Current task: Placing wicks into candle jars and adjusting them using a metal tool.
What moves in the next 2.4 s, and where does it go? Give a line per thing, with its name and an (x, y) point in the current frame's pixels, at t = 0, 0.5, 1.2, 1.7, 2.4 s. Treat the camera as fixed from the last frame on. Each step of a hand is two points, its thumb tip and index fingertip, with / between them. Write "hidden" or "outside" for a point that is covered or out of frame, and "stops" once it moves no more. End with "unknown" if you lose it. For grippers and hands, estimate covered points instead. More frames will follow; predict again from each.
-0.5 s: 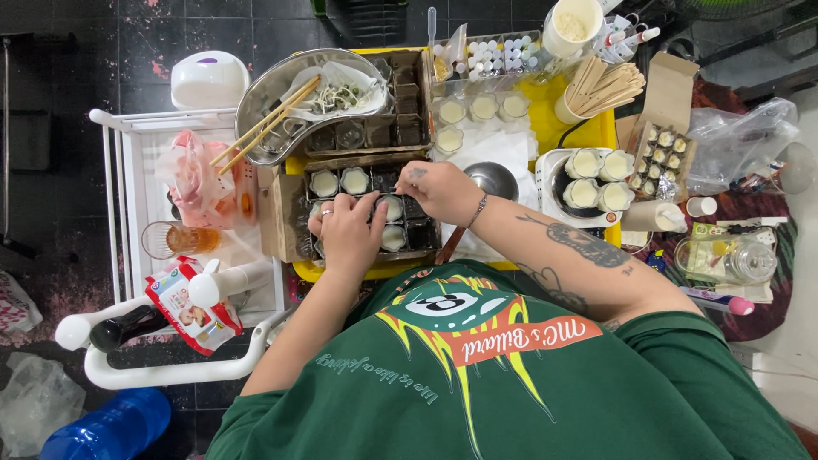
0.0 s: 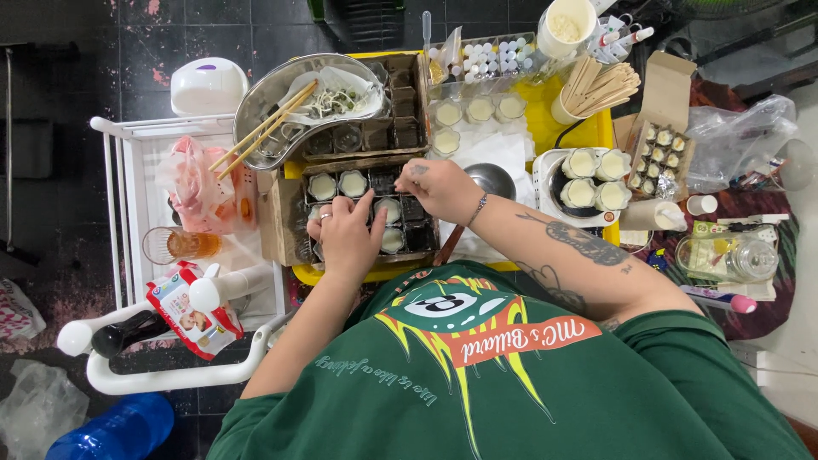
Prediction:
thin metal wick tool: (394, 190) (398, 178) (403, 190) (404, 187) (443, 142)
right hand: (404, 189)/(404, 188) (412, 177)/(417, 177) (412, 187)/(414, 186) (414, 185)/(414, 184) (463, 134)/(476, 141)

